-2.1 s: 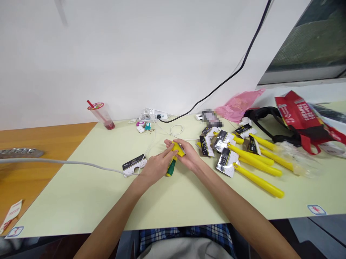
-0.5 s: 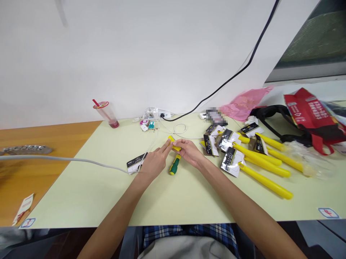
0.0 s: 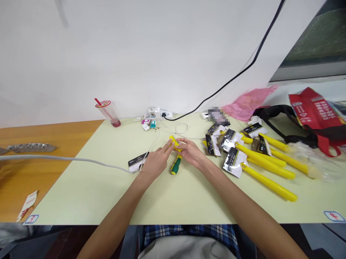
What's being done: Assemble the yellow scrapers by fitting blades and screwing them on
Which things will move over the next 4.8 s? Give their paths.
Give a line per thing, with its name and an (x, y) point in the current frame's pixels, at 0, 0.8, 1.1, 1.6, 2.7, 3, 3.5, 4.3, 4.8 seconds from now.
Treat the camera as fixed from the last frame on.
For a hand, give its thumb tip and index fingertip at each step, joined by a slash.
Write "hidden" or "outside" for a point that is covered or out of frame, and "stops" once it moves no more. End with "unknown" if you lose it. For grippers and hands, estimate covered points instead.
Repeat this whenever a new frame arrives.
yellow scraper: (174, 144) (173, 145) (159, 141) (148, 147) (165, 156) (165, 156) (165, 155) (164, 153) (156, 149)
left hand: (161, 156)/(175, 145) (168, 153)/(175, 142) (166, 141)/(163, 132) (150, 137)/(143, 134) (171, 152)/(171, 142) (171, 153)/(170, 143) (170, 153)/(172, 142) (167, 150)/(167, 138) (159, 144)/(156, 134)
right hand: (175, 147)/(178, 140) (181, 134)/(181, 134) (157, 115)/(159, 118) (116, 115)/(130, 120) (178, 141)/(176, 141) (177, 142)/(176, 142) (180, 147)/(168, 143) (182, 145)/(175, 132) (178, 163)/(170, 168)

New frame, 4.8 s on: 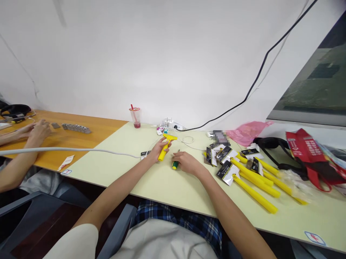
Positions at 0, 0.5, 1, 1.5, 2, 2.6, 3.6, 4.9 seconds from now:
yellow scraper: (165, 147) (169, 152) (172, 157) (172, 157) (172, 158) (173, 157) (172, 157) (167, 148)
green and yellow screwdriver: (176, 163) (172, 158) (197, 135) (191, 137) (189, 138) (189, 139) (190, 140) (173, 121)
right hand: (180, 163)/(172, 165) (176, 160)/(168, 156) (195, 136)/(204, 125) (189, 139)/(197, 126) (188, 141)/(194, 127) (187, 142)/(191, 129) (189, 140)/(194, 128) (169, 124)/(169, 124)

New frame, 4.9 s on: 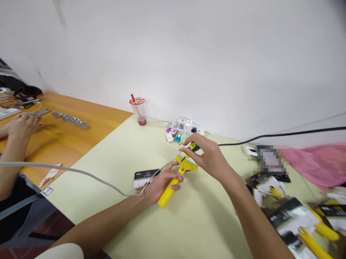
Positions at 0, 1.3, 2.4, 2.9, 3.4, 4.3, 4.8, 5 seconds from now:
yellow scraper: (175, 181) (173, 183) (172, 181) (172, 182) (168, 176) (169, 173) (167, 170) (166, 169)
green and yellow screwdriver: (191, 147) (192, 156) (190, 154) (187, 154) (184, 157) (189, 146) (202, 146) (210, 144)
left hand: (181, 177)/(179, 164) (183, 177)/(178, 163) (180, 176)/(176, 163) (180, 175)/(176, 163) (177, 168)/(174, 155) (177, 167)/(173, 154) (173, 163)/(170, 151) (171, 163)/(168, 150)
right hand: (183, 149)/(183, 146) (188, 156)/(185, 155) (187, 155)/(181, 147) (184, 156)/(180, 145) (186, 159)/(177, 154) (181, 145)/(187, 147) (193, 145)/(202, 152) (200, 140)/(209, 147)

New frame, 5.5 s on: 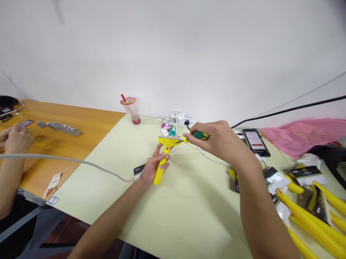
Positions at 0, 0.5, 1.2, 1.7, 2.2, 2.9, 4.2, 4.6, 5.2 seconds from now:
green and yellow screwdriver: (195, 137) (192, 137) (184, 135) (185, 135) (188, 136) (184, 137) (184, 138) (185, 137) (191, 135)
left hand: (166, 155)/(163, 142) (168, 155)/(165, 143) (172, 157)/(169, 147) stops
right hand: (185, 134)/(192, 138) (183, 135)/(190, 138) (179, 136)/(176, 135) (180, 136)/(179, 136) (180, 135)/(181, 136) (182, 138)/(179, 133) (184, 139)/(178, 135) (180, 139)/(183, 138) (179, 134)/(193, 136)

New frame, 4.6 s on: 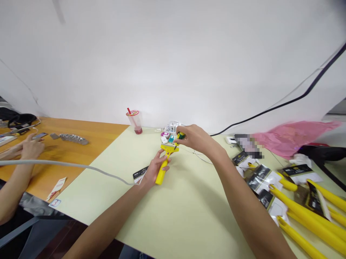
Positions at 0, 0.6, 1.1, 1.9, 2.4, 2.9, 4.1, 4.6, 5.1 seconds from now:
yellow scraper: (164, 163) (165, 164) (165, 165) (170, 167) (167, 166) (170, 171) (196, 182) (189, 166) (196, 182)
green and yellow screwdriver: (180, 137) (185, 136) (183, 140) (186, 135) (232, 119) outside (217, 167) (217, 170) (214, 174)
left hand: (168, 157)/(165, 149) (170, 157)/(167, 149) (170, 157)/(167, 148) (175, 158)/(173, 150) (172, 159)/(172, 151) (175, 158)/(177, 163) (202, 164)/(200, 171) (194, 152)/(191, 150) (195, 174)/(192, 168)
right hand: (176, 139)/(178, 138) (174, 135)/(187, 138) (178, 142)/(184, 142) (180, 136)/(189, 139) unknown

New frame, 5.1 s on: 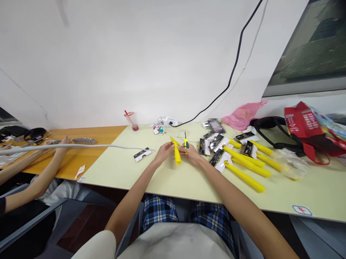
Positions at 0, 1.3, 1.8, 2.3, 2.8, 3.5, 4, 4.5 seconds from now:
yellow scraper: (176, 150) (190, 139) (197, 133) (191, 136) (192, 136) (189, 140) (179, 145) (175, 139)
green and yellow screwdriver: (186, 142) (200, 134) (208, 131) (202, 132) (199, 133) (196, 136) (189, 137) (189, 137)
black and white packaging card: (142, 154) (175, 155) (181, 139) (181, 141) (181, 145) (182, 148) (180, 145) (174, 140)
left hand: (175, 146)/(174, 143) (171, 160)/(174, 149) (175, 145)/(180, 145) (174, 146)/(177, 145) (177, 145)/(176, 144) (181, 145)/(179, 147) (179, 143)/(179, 147) (173, 140)/(173, 142)
right hand: (176, 148)/(183, 146) (194, 132)/(196, 134) (200, 129)/(203, 130) (194, 131)/(198, 133) (191, 133)/(196, 135) (188, 135)/(192, 138) (183, 137)/(185, 139) (184, 136)/(182, 136)

